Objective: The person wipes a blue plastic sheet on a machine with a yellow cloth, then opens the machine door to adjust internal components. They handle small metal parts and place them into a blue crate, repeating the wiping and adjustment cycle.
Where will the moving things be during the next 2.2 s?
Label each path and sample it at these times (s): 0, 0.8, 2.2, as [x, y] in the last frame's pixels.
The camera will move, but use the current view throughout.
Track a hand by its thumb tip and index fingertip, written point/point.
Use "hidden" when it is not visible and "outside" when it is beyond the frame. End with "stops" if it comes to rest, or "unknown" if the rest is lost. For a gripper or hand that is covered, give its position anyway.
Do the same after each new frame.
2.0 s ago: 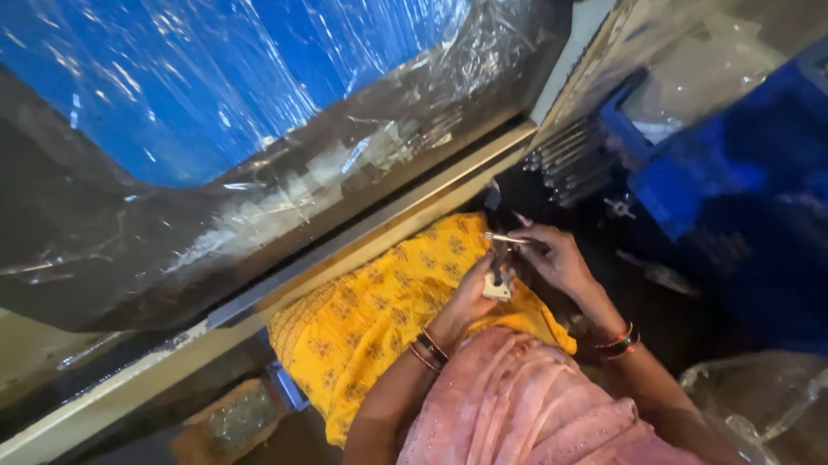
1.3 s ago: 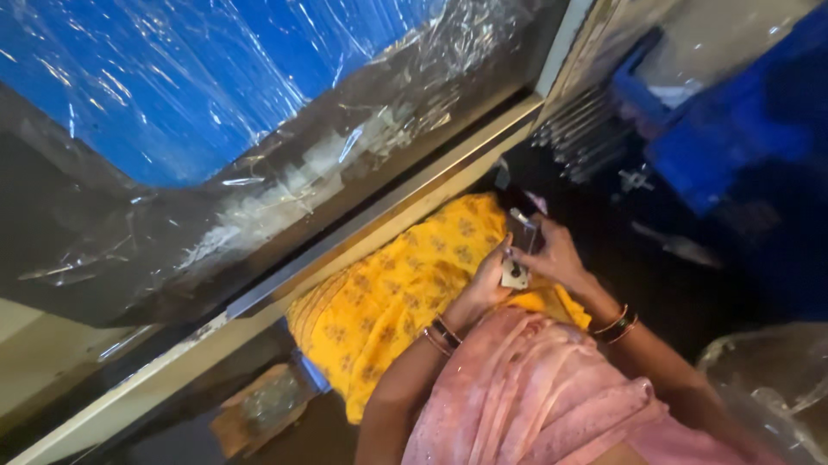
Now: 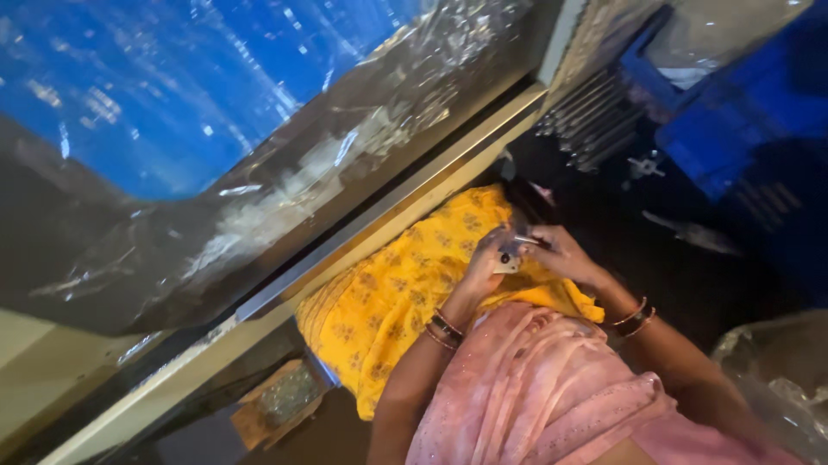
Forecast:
machined metal pin: [525, 240] [600, 196] hidden
flat metal gauge plates: [506, 258] [499, 249] outside
left hand: [504, 231]/[509, 229] [493, 224]/[510, 213] outside
right hand: [523, 249]/[524, 247] [581, 209]/[598, 212] outside

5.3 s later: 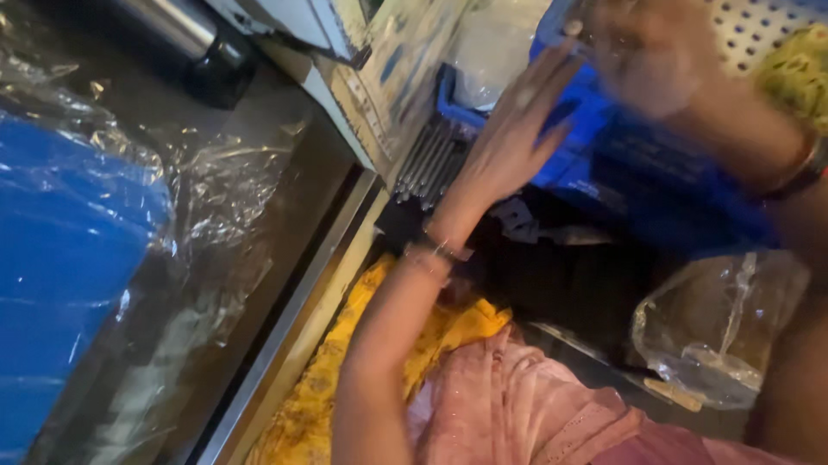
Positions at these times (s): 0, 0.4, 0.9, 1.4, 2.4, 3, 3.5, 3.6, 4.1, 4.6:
left hand: [565, 128]/[566, 67] [480, 268]/[472, 232] [478, 266]/[467, 239] [472, 262]/[460, 239] [472, 265]/[445, 264] [478, 268]/[455, 272] [430, 241]/[447, 251] [433, 243]/[454, 250] [431, 247]/[458, 243] [441, 245]/[468, 240]
right hand: [588, 85]/[574, 66] [496, 225]/[494, 214] [493, 196]/[493, 184] [493, 198]/[483, 192] [477, 250]/[459, 249] [492, 253]/[473, 250] [496, 220]/[492, 210] [490, 222]/[489, 214] [479, 226]/[480, 219] [508, 246]/[500, 234]

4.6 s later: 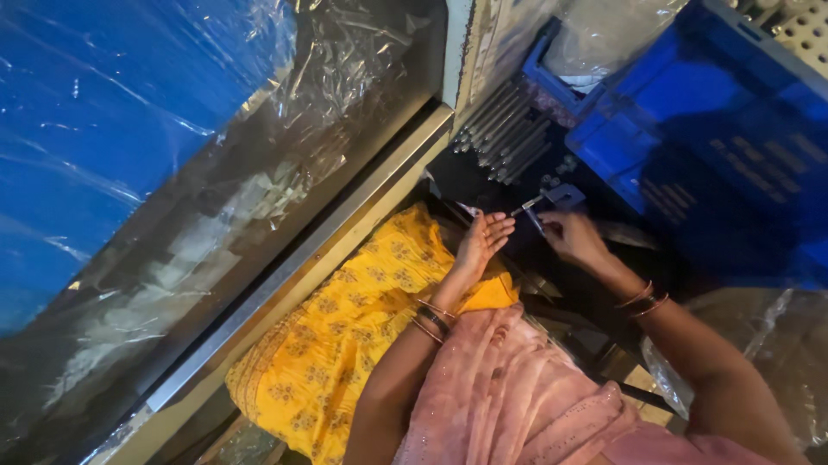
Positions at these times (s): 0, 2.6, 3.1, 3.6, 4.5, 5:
yellow wiping cloth: hidden hidden hidden [677, 114] [648, 83] hidden
left hand: [477, 210]/[504, 213] [433, 207]/[468, 186] [425, 206]/[460, 184] [429, 197]/[453, 173] [442, 232]/[488, 187] [360, 176]/[343, 102]

